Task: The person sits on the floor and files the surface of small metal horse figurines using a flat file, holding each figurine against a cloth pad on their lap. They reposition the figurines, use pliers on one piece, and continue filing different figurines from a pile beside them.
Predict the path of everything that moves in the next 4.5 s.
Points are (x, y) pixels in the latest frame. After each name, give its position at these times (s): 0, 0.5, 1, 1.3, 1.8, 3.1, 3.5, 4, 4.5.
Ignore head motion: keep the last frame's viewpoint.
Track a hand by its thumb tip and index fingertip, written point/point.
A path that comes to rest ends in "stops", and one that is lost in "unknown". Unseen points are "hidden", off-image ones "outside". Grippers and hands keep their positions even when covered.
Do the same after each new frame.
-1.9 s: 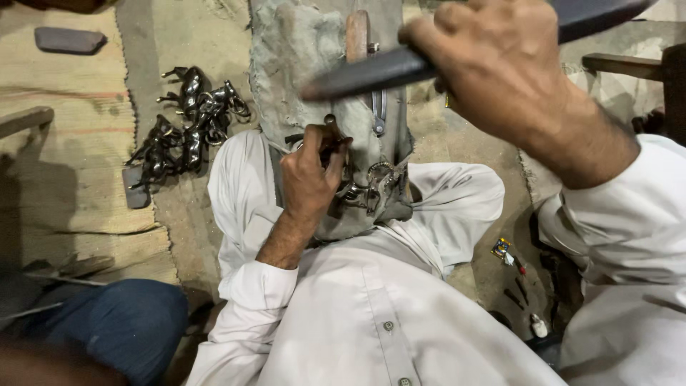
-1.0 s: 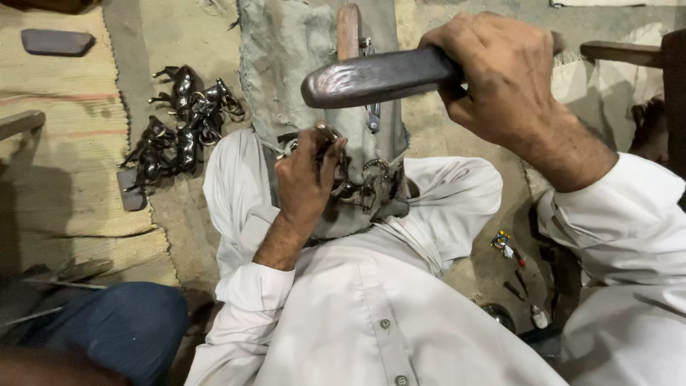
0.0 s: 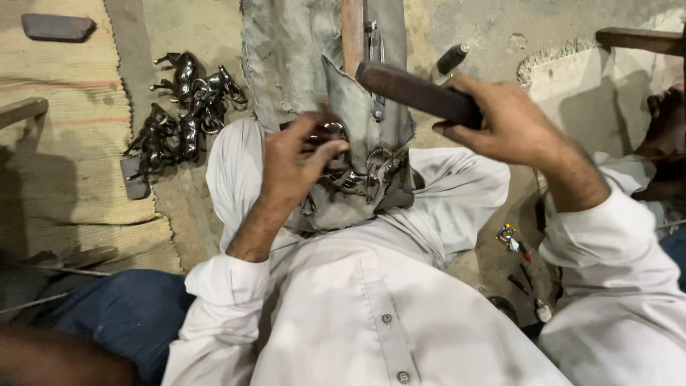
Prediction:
dark wooden striking stick: (445, 103) (482, 112) (488, 106) (484, 119) (484, 120) (485, 120) (446, 126) (473, 131) (502, 151)
thin metal punch: (327, 127) (355, 140) (353, 133) (355, 136) (362, 129) (351, 145) (325, 167) (351, 145) (376, 154)
left hand: (344, 141)/(331, 117) (345, 149)/(359, 126) (355, 142)/(353, 121) (348, 139)/(356, 118) (354, 134)/(361, 119) (351, 150)/(351, 131) (346, 160)/(333, 146) (356, 150)/(358, 129) (362, 153)/(381, 145)
right hand: (443, 131)/(444, 97) (480, 118)/(472, 89) (479, 118)/(478, 96) (482, 125)/(480, 101) (483, 131)/(487, 101) (481, 131)/(475, 105) (445, 113)/(438, 104) (472, 139)/(471, 115) (489, 157)/(503, 139)

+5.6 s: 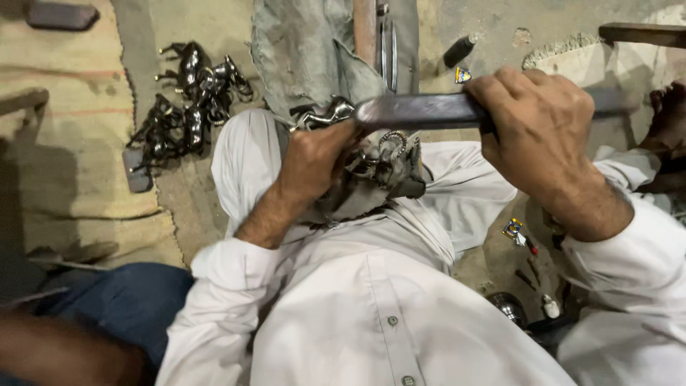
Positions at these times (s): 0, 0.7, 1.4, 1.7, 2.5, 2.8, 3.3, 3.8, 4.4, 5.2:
dark wooden striking stick: (491, 108) (476, 89) (465, 119) (501, 124) (501, 139) (498, 129) (479, 98) (458, 96) (504, 115) (540, 127)
thin metal punch: (350, 146) (330, 143) (343, 127) (361, 137) (377, 138) (377, 135) (347, 145) (325, 157) (355, 133) (376, 135)
left hand: (347, 142)/(360, 119) (352, 141)/(340, 126) (363, 137)/(357, 111) (366, 147)/(372, 123) (370, 140)/(389, 126) (370, 142)/(381, 125) (357, 146)/(357, 123) (350, 150)/(339, 129) (361, 145)/(365, 122) (372, 147)/(383, 127)
right hand: (489, 116)/(477, 92) (485, 90)/(478, 68) (463, 138)/(464, 101) (482, 128)/(495, 101) (498, 148)/(504, 118) (497, 142)/(495, 118) (498, 96)/(480, 70) (441, 85)/(428, 68) (493, 122)/(498, 89) (508, 134)/(535, 107)

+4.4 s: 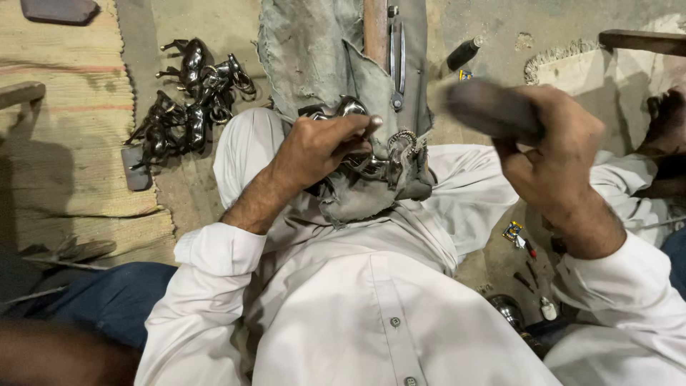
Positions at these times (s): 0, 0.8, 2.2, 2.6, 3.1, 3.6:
dark wooden striking stick: (512, 118) (547, 130) (472, 67) (474, 97) (517, 133) (527, 133)
thin metal punch: (361, 134) (382, 136) (333, 142) (334, 128) (370, 144) (370, 137)
left hand: (366, 146)/(371, 123) (378, 148)/(389, 129) (353, 141)/(343, 127) (353, 133)/(353, 109) (375, 147)/(386, 135) (376, 150)/(392, 128)
right hand: (501, 125)/(508, 92) (514, 137)/(542, 110) (467, 67)/(444, 45) (483, 115)/(474, 74) (514, 126)/(503, 105) (517, 140)/(516, 115)

